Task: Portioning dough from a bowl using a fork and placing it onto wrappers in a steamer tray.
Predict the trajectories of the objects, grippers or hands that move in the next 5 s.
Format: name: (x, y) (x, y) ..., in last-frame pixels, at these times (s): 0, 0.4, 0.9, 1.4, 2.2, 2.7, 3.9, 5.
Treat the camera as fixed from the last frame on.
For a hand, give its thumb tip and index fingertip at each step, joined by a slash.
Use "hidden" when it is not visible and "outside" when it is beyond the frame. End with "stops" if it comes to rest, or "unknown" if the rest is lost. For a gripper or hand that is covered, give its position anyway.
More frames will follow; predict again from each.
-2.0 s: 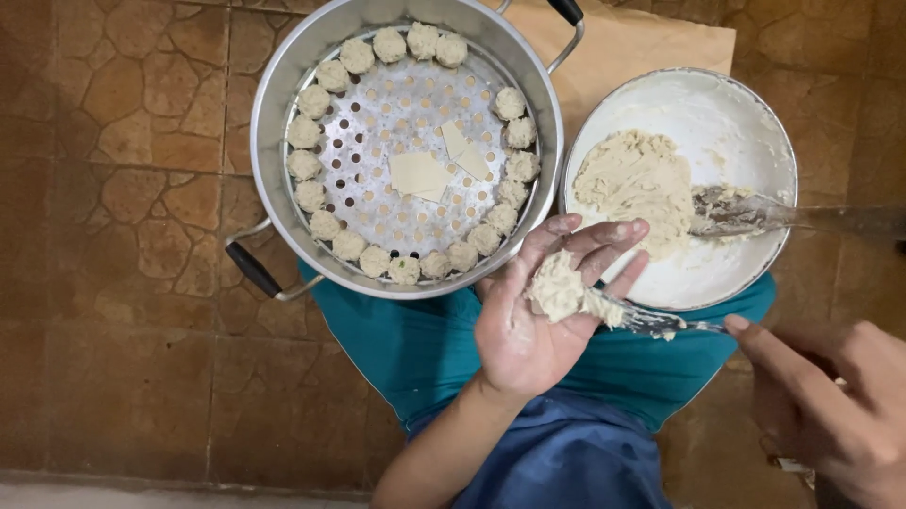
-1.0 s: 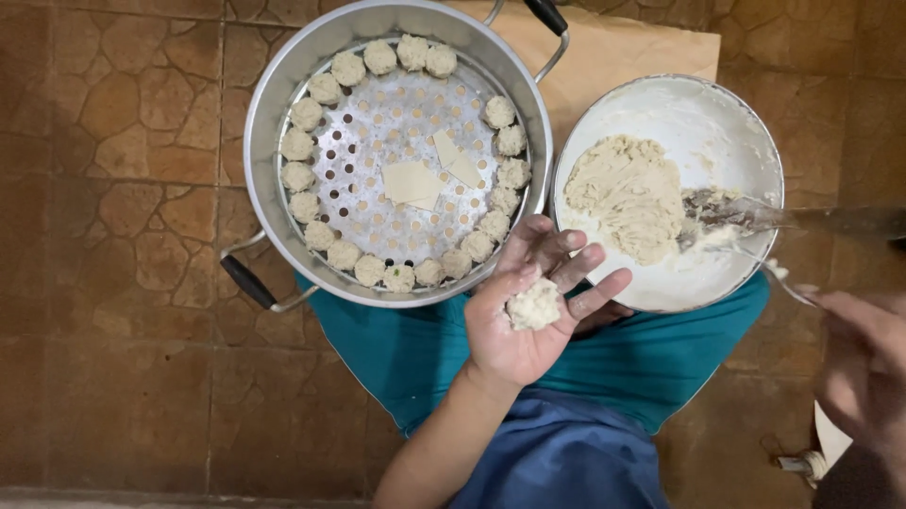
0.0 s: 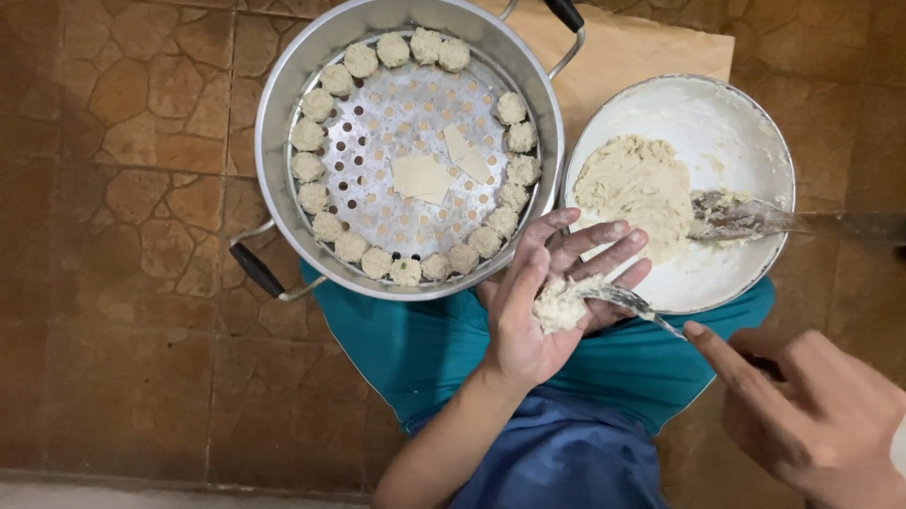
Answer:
metal fork: (665, 325) (699, 338) (675, 339) (772, 273) (650, 219) (677, 233) (678, 326) (715, 350)
small lump of dough: (558, 305) (563, 316) (557, 308) (542, 296) (539, 287) (536, 286) (574, 317) (573, 325)
left hand: (544, 253)/(576, 213) (562, 261)/(579, 222) (552, 254)/(566, 218) (509, 233)/(541, 213) (511, 233)/(540, 208) (510, 234)/(536, 213) (571, 270)/(585, 236) (565, 271)/(596, 245)
right hand: (747, 357)/(702, 327) (751, 399)/(736, 336) (743, 393)/(705, 337) (834, 340)/(816, 301) (676, 233)/(678, 224) (702, 240)/(690, 225) (744, 331)/(706, 313) (777, 365)/(739, 341)

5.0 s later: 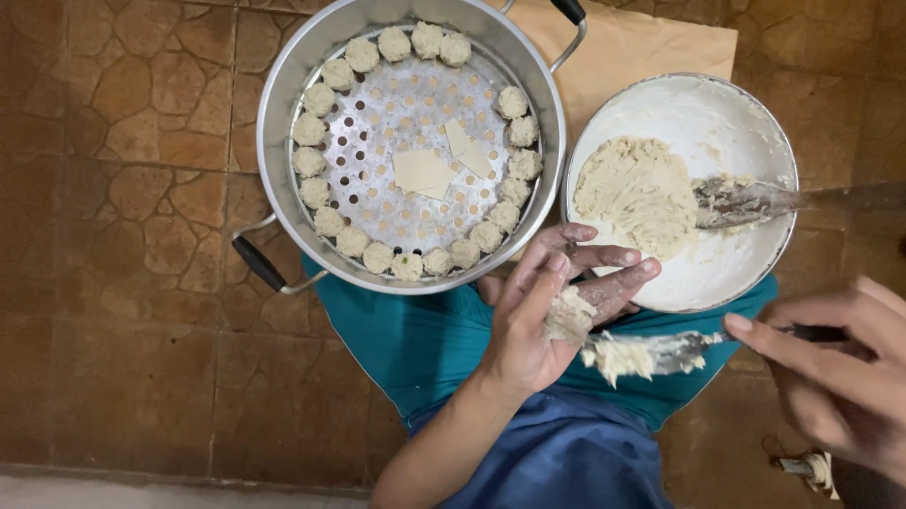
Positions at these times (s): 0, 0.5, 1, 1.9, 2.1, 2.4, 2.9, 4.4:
metal fork: (711, 339) (729, 343) (701, 358) (710, 339) (690, 333) (694, 331) (746, 348) (683, 335)
small lump of dough: (569, 314) (557, 307) (551, 306) (551, 309) (556, 309) stops
left hand: (561, 260)/(592, 234) (533, 252)/(574, 225) (513, 247)/(558, 225) (507, 247)/(562, 228) (518, 249)/(566, 229) (530, 250)/(585, 234) (529, 252)/(585, 231) (553, 256)/(569, 227)
right hand: (772, 354)/(734, 329) (799, 378)/(758, 322) (755, 407)/(728, 351) (783, 367)/(744, 329) (766, 357)/(728, 327) (772, 367)/(732, 330) (807, 373)/(800, 321) (749, 379)/(709, 329)

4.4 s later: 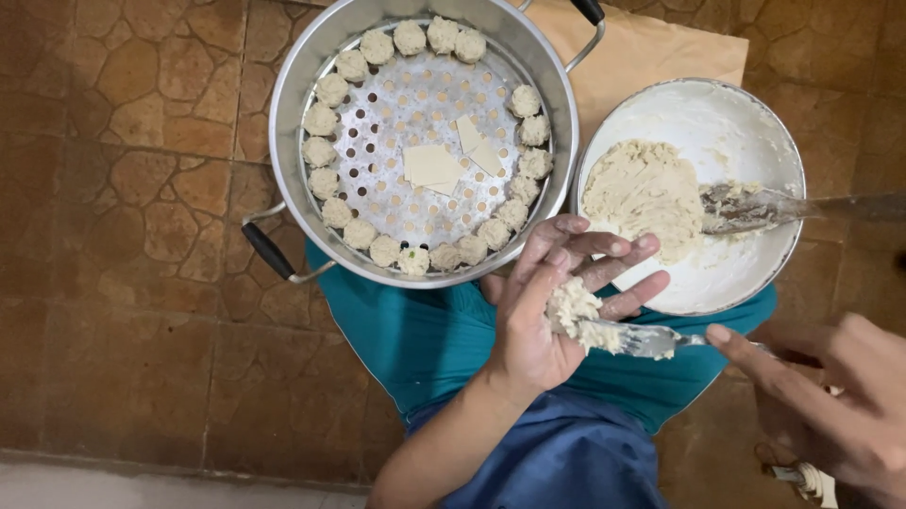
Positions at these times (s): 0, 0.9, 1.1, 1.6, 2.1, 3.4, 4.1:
metal fork: (689, 339) (686, 326) (738, 350) (673, 344) (670, 344) (705, 328) (688, 343)
small lump of dough: (572, 305) (569, 309) (565, 306) (565, 302) (554, 305) (551, 309) (563, 310)
left hand: (567, 256)/(583, 228) (565, 252)/(608, 221) (565, 258)/(583, 219) (507, 249)/(554, 211) (489, 246)/(548, 212) (508, 247)/(564, 230) (524, 249)/(581, 241)
right hand: (754, 385)/(716, 334) (759, 357)/(723, 319) (797, 402)/(762, 333) (735, 401)/(702, 349) (741, 389)/(705, 346) (782, 355)/(740, 320) (751, 403)/(712, 345)

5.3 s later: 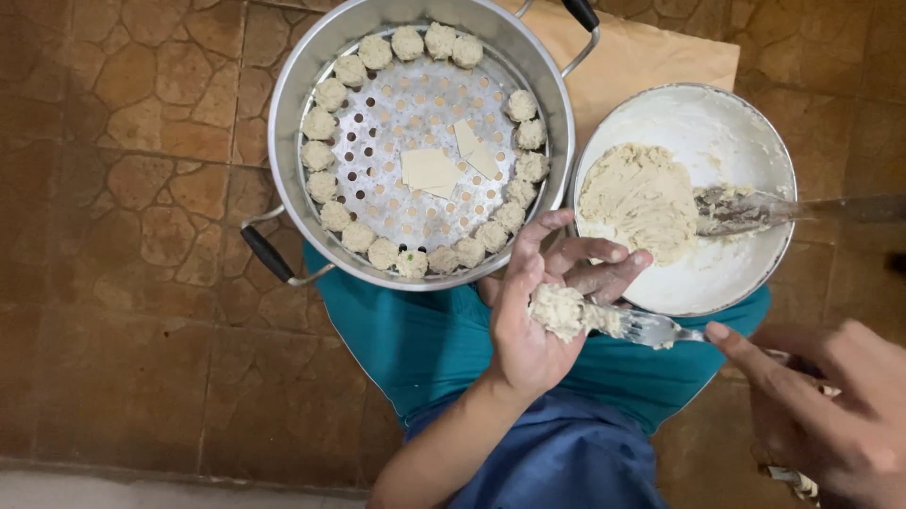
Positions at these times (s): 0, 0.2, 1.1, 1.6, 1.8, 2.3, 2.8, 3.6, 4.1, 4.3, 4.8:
metal fork: (688, 335) (700, 336) (686, 331) (701, 325) (688, 329) (706, 333) (732, 333) (694, 338) (725, 347) (702, 342) (743, 346)
left hand: (531, 261)/(568, 217) (546, 283)/(590, 218) (546, 257)/(594, 233) (505, 246)/(590, 223) (565, 249)/(603, 211) (544, 243)/(591, 220) (548, 253)/(595, 224) (532, 234)/(587, 220) (518, 238)/(575, 221) (541, 259)/(595, 222) (534, 236)/(566, 210)
right hand: (764, 381)/(724, 333) (776, 367)/(730, 339) (750, 393)/(712, 335) (772, 347)/(730, 323) (771, 372)/(718, 328) (788, 373)/(736, 330) (805, 371)/(765, 327) (767, 383)/(721, 335) (791, 368)/(759, 339) (777, 378)/(736, 336) (793, 399)/(762, 347)

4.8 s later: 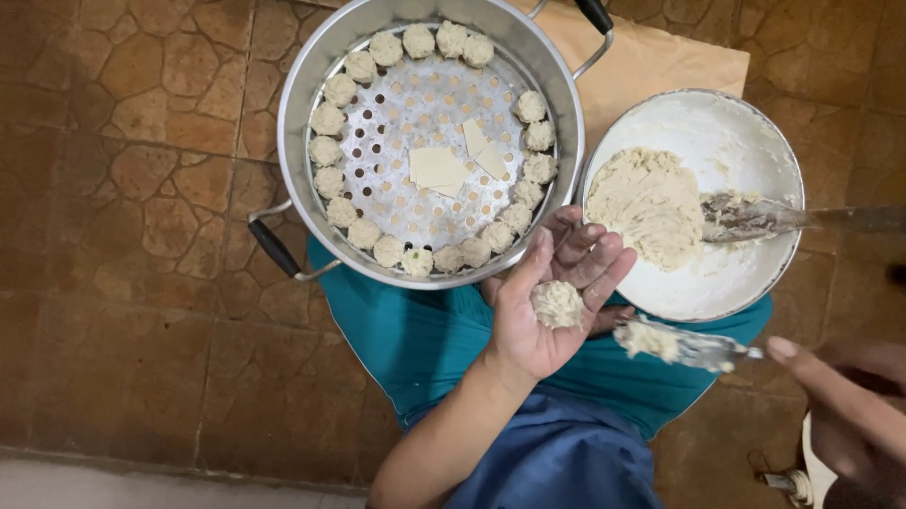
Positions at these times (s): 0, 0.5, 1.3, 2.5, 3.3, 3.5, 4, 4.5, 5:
metal fork: (747, 352) (709, 354) (705, 334) (726, 340) (692, 336) (702, 326) (740, 319) (691, 320) (695, 325)
small lump of dough: (556, 304) (563, 306) (562, 302) (571, 305) (580, 308) (585, 310) (582, 307) (564, 301) (564, 300)
left hand: (542, 237)/(575, 212) (524, 233)/(576, 216) (524, 230)/(575, 218) (534, 244)/(584, 226) (531, 251)/(599, 231) (536, 256)/(603, 233) (535, 249)/(606, 229) (547, 242)/(590, 215) (553, 250)/(587, 215)
right hand: (797, 405)/(766, 353) (782, 404)/(743, 352) (780, 358)/(737, 332) (786, 379)/(756, 331) (772, 377)/(722, 340) (768, 358)/(740, 332) (776, 343)/(750, 310) (785, 331)/(729, 313) (767, 364)/(725, 312)

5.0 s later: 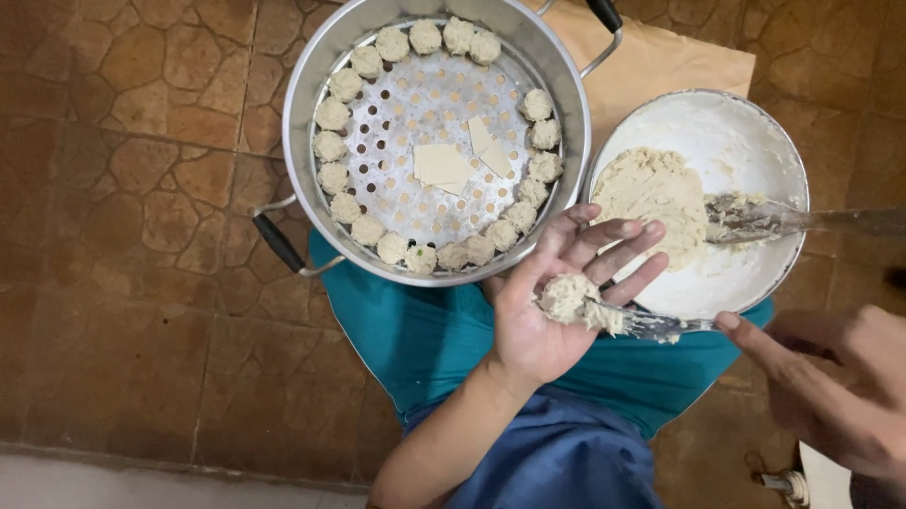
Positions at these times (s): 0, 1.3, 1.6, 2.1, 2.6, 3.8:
metal fork: (697, 325) (714, 340) (719, 336) (720, 327) (687, 326) (730, 343)
left hand: (557, 248)/(591, 213) (578, 265)/(597, 219) (578, 262)/(603, 222) (548, 252)/(596, 227) (583, 258)/(608, 219) (584, 261)/(600, 213)
right hand: (768, 364)/(727, 312) (780, 384)/(743, 327) (775, 340)/(740, 329) (794, 345)/(750, 321) (774, 362)/(724, 320) (792, 352)/(754, 337)

